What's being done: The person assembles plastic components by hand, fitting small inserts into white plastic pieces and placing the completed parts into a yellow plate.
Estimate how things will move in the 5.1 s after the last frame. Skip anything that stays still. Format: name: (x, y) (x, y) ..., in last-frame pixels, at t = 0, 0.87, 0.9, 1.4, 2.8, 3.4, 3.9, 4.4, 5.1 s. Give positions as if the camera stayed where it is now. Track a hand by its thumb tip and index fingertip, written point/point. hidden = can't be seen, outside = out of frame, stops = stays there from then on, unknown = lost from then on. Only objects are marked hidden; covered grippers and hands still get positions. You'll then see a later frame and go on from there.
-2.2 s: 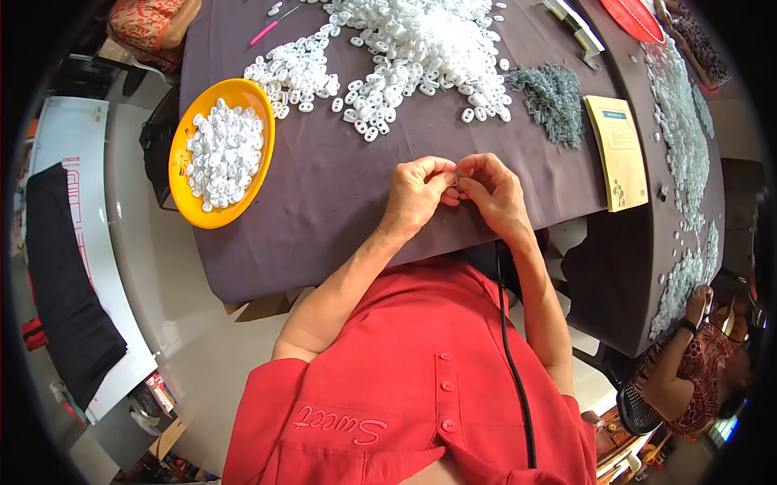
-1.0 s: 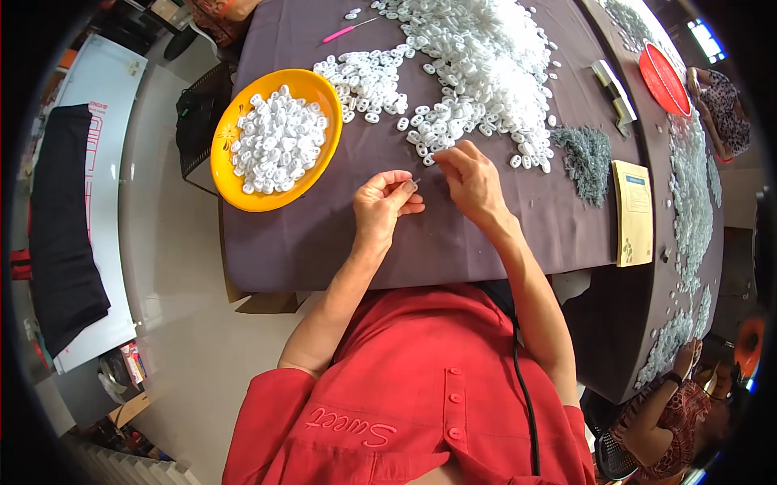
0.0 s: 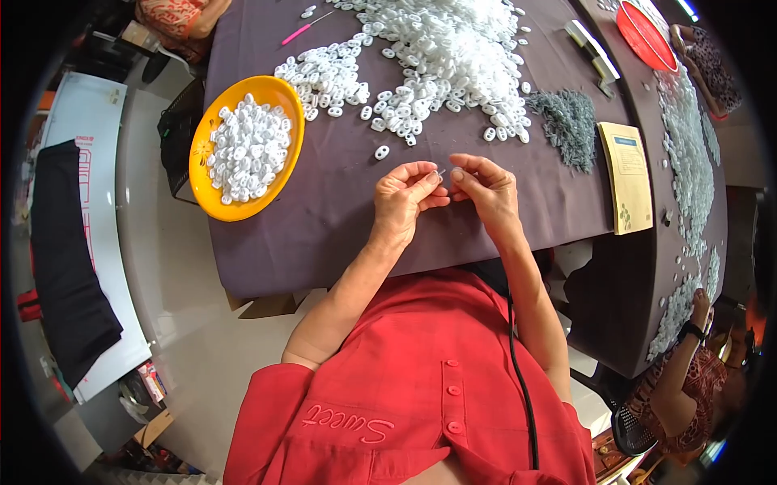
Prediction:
white oval plastic piece: (438, 178) (455, 185) (455, 185) (457, 185) (460, 177) (460, 181) (460, 188) stops
small grey insert: (442, 172) (459, 180) (459, 180) (460, 181) hidden hidden hidden hidden hidden
white oval plastic piece: (456, 175) (469, 173) (468, 172) (467, 172) (467, 178) (466, 183) (465, 189) stops
left hand: (432, 174)/(433, 167) (450, 178)/(450, 173) (450, 178)/(451, 173) (452, 179)/(453, 174) (457, 178)/(459, 170) (454, 175)/(456, 172) (458, 177)/(462, 187) stops
right hand: (455, 168)/(453, 166) (473, 177)/(473, 170) (474, 176)/(474, 168) (471, 176)/(471, 168) (464, 189)/(469, 168) (460, 189)/(464, 170) (460, 195)/(462, 176) stops

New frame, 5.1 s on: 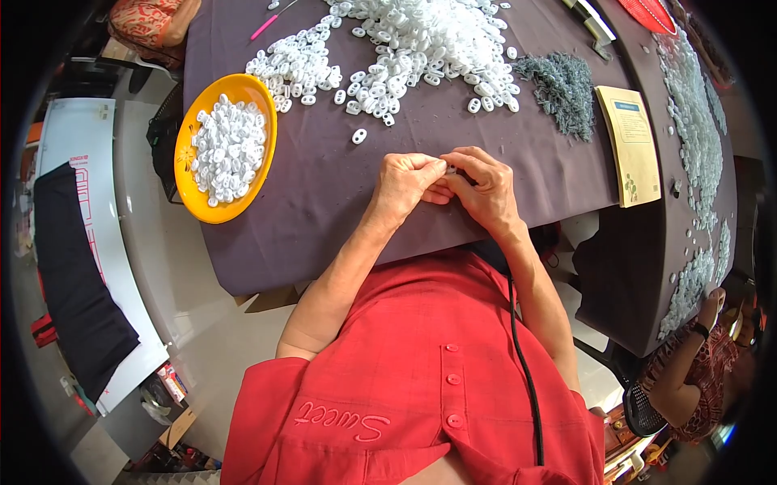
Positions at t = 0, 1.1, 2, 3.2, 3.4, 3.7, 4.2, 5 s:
white oval plastic piece: hidden hidden hidden (389, 119) hidden hidden hidden (436, 164)
small grey insert: hidden hidden hidden hidden hidden (493, 154) (475, 157) (446, 164)
left hand: (442, 159)/(450, 168) (441, 157)/(449, 163) (441, 157)/(448, 165) (392, 123)/(384, 124) (400, 119)/(389, 119) (396, 128)/(394, 124) (437, 159)/(439, 155) (437, 165)/(442, 167)
right hand: (449, 173)/(448, 158) (446, 176)/(450, 153) (457, 175)/(458, 154) (504, 149)/(506, 147) (502, 148)/(505, 147) (502, 151)/(503, 150) (448, 159)/(448, 160) (452, 166)/(448, 162)

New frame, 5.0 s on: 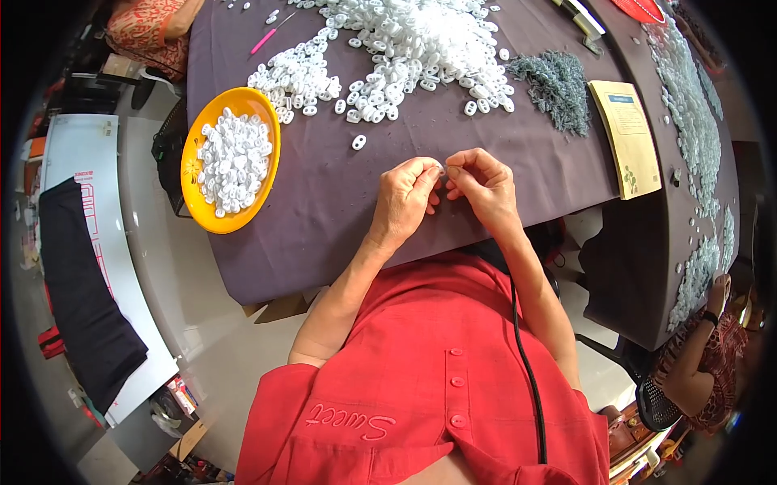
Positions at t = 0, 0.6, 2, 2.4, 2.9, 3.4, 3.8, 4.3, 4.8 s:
white oval plastic piece: (359, 142) (359, 142) (359, 142) (359, 142) (359, 142) (398, 153) (429, 163) (450, 158) (448, 161)
white oval plastic piece: (436, 167) (438, 162) (438, 168) (438, 175) (385, 170) (361, 169) (417, 161) (433, 166) (433, 170)
small grey insert: (446, 167) (444, 165) (440, 169) (440, 172) (389, 165) (363, 163) (418, 157) (438, 164) (437, 167)
left hand: (437, 169)/(442, 170) (435, 174)/(438, 168) (436, 168)/(437, 163) (439, 169)/(441, 166) (385, 170)/(384, 161) (357, 168)/(358, 161) (411, 159)/(412, 152) (429, 165)/(430, 158) (431, 166)/(432, 159)
right hand: (451, 168)/(447, 165) (450, 164)/(447, 160) (447, 174)/(444, 170) (446, 173)/(444, 166) (420, 160)/(415, 149) (384, 145)/(379, 134) (429, 167)/(424, 156) (452, 159)/(445, 153) (448, 161)/(440, 151)

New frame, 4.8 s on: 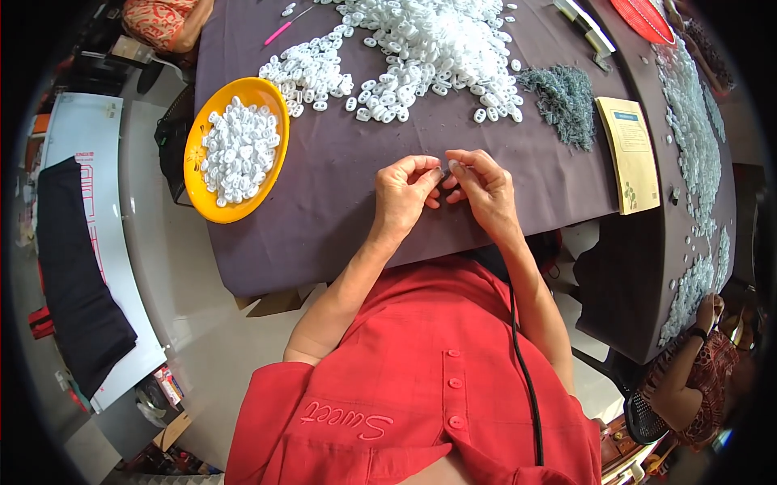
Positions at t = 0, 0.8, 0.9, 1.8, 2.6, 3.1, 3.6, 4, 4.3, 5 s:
white oval plastic piece: (455, 166) (447, 166) (447, 165) (453, 169) (450, 174) (448, 177) (448, 177) (449, 178) (450, 178) (417, 166)
white oval plastic piece: (439, 173) (441, 174) (442, 173) (446, 166) (444, 174) (443, 177) (444, 177) (445, 178) (446, 178) (416, 166)
left hand: (438, 169)/(438, 163) (440, 166)/(440, 166) (441, 166)/(440, 167) (443, 165)/(446, 160) (438, 166)/(442, 165) (436, 167)/(438, 166) (438, 169)/(439, 167) (437, 169)/(438, 168) (438, 168)/(440, 168) (410, 160)/(411, 157)
right hand: (455, 166)/(448, 156) (450, 170)/(449, 162) (450, 169)/(449, 161) (445, 180)/(449, 161) (442, 184)/(445, 162) (444, 185)/(442, 166) (444, 184)/(444, 167) (445, 183)/(444, 169) (447, 182)/(445, 168) (548, 131)/(549, 125)

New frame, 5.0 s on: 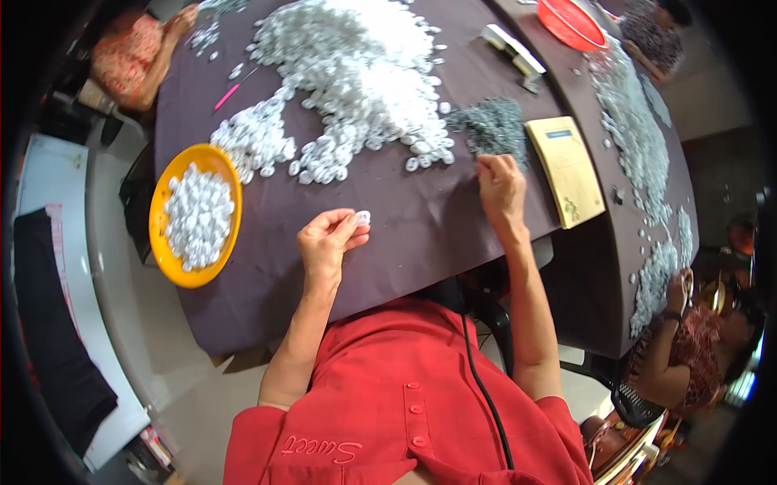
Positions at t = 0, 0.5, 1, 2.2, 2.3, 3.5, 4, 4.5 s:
white oval plastic piece: (363, 218) (306, 207) hidden hidden hidden hidden hidden hidden
white oval plastic piece: (362, 218) (305, 207) hidden hidden hidden hidden hidden hidden
left hand: (356, 213)/(357, 210) (291, 204)/(295, 199) (208, 220)/(209, 215) (337, 190)/(335, 186) (337, 189)/(334, 185) (388, 223)/(389, 219) (380, 223)/(383, 216) (382, 225)/(384, 217)
right hand: (485, 166)/(486, 160) (485, 157)/(486, 154) (489, 163)/(484, 153) (493, 164)/(490, 159) (494, 165)/(491, 160) (395, 218)/(390, 214) (398, 221)/(393, 217) (397, 226)/(392, 219)

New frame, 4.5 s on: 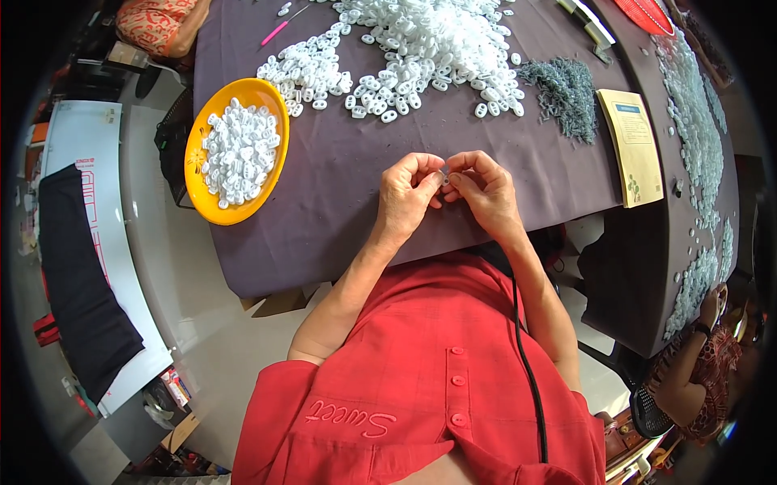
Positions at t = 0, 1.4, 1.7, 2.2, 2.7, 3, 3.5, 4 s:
white oval plastic piece: hidden hidden hidden hidden (481, 110) (481, 110) (479, 108) (471, 153)
right hand: (455, 175)/(450, 166) (450, 179)/(449, 165) (454, 174)/(454, 164) (455, 177)/(452, 168) (451, 176)/(448, 174) (487, 134)/(480, 118) (483, 113)/(478, 102) (481, 165)/(480, 142)

